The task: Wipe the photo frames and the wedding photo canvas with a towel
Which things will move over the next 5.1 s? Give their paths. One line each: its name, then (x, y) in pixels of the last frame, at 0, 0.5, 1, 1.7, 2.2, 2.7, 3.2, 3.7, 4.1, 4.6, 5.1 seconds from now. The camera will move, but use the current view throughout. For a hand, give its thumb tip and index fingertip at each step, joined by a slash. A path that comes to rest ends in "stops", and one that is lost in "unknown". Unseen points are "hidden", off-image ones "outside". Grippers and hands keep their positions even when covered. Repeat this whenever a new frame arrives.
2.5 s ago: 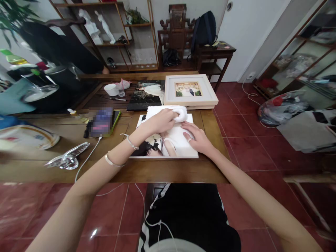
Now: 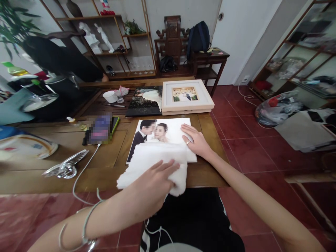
white towel: (155, 166) (156, 139) (158, 128) (150, 159) (153, 123) (148, 170) (150, 136) (148, 130) (139, 171) (144, 123) (142, 141)
left hand: (161, 187)/(171, 190) (164, 148)/(169, 151) (164, 140)/(171, 140) (155, 177)/(166, 179) (163, 133)/(167, 131) (155, 192)/(162, 194) (158, 144)/(163, 145) (156, 141)/(160, 143) (139, 193)/(151, 199) (144, 134)/(153, 138) (141, 155)/(150, 161)

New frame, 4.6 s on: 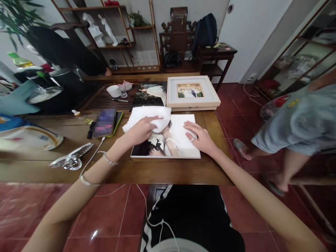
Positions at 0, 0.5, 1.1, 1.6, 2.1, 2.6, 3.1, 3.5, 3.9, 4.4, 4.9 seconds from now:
white towel: (149, 118) (146, 136) (142, 142) (141, 121) (135, 164) (156, 124) (159, 158) (157, 147) (181, 116) (165, 129) (137, 150)
left hand: (148, 130)/(157, 134) (145, 150)/(154, 157) (140, 155)/(145, 163) (141, 132)/(145, 137) (129, 181)/(135, 195) (160, 134)/(166, 139) (169, 178)/(175, 180) (160, 160)/(169, 166) (184, 118)/(181, 122) (170, 143)/(176, 146) (130, 169)/(128, 184)
right hand: (186, 133)/(181, 128) (186, 133)/(181, 128) (186, 133)/(181, 128) (186, 133)/(181, 128) (187, 133)/(181, 128) (187, 133)/(181, 128) (186, 133)/(181, 128) (186, 133)/(181, 128) (187, 133)/(181, 128) (190, 130)/(187, 120) (186, 135)/(182, 131)

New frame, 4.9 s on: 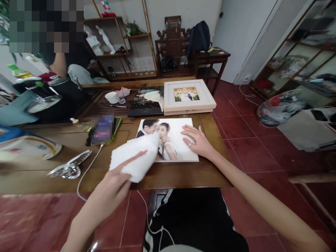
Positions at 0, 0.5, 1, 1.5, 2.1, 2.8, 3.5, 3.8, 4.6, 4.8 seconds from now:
white towel: (135, 155) (106, 150) (105, 150) (106, 149) (108, 148) (140, 150) (130, 149) stops
white wedding photo canvas with yellow stand: (166, 139) (166, 139) (164, 138) (157, 123) (200, 133) (181, 136) (168, 142) stops
left hand: (129, 175)/(127, 189) (114, 152)/(106, 150) (111, 152)/(102, 151) (112, 152)/(103, 151) (115, 152)/(108, 152) (152, 165)/(149, 176) (138, 165)/(137, 176) (139, 165)/(142, 173) (137, 163)/(141, 172) (137, 162)/(142, 169)
right hand: (184, 138)/(180, 134) (146, 172)/(145, 144) (150, 153)/(138, 147) (168, 133)/(152, 119) (214, 137)/(228, 130) (195, 143)/(202, 135) (193, 147)/(197, 145) (192, 145)/(200, 146) (188, 129)/(188, 125) (182, 135)/(183, 126)

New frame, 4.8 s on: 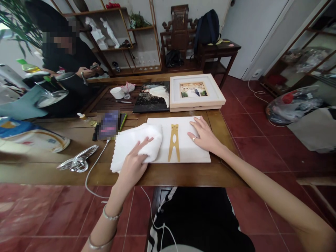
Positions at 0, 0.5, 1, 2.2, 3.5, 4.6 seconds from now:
white towel: (136, 145) (135, 144) (135, 143) (141, 162) (144, 161) (159, 164)
left hand: (142, 159)/(147, 166) (144, 157)/(149, 163) (143, 156)/(147, 163) (143, 178)/(146, 190) (143, 177)/(143, 189) (162, 179)/(174, 184)

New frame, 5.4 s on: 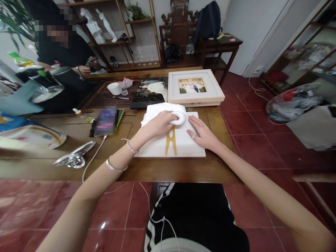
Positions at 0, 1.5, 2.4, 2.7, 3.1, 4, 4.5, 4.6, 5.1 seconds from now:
white towel: (164, 115) (178, 145) (170, 117) (185, 112) (160, 115) (165, 159) (164, 136) (165, 125) (166, 135)
left hand: (171, 122)/(173, 127) (189, 162)/(193, 161) (175, 124)/(175, 129) (191, 114)/(189, 116) (168, 122)/(171, 124) (179, 177)/(180, 175) (176, 144)/(180, 147) (174, 132)/(177, 135) (173, 149)/(179, 150)
right hand: (187, 131)/(186, 119) (192, 120)/(187, 116) (189, 129)/(185, 120) stops

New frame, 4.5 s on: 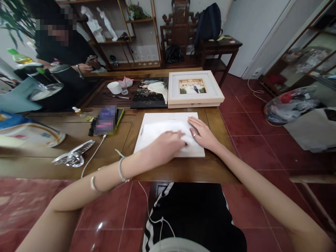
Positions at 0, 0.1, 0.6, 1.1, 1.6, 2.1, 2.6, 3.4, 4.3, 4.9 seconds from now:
white towel: (164, 136) (165, 125) (166, 135) (163, 147) (158, 115) (143, 138) (140, 144) (139, 143) (153, 116) (158, 161)
left hand: (175, 144)/(179, 147) (174, 133)/(176, 135) (173, 149)/(178, 150) (171, 159)/(177, 162) (167, 116)/(164, 118) (147, 149)/(152, 151) (143, 157)/(143, 165) (140, 158)/(140, 165) (158, 118)/(151, 122) (156, 175)/(165, 182)

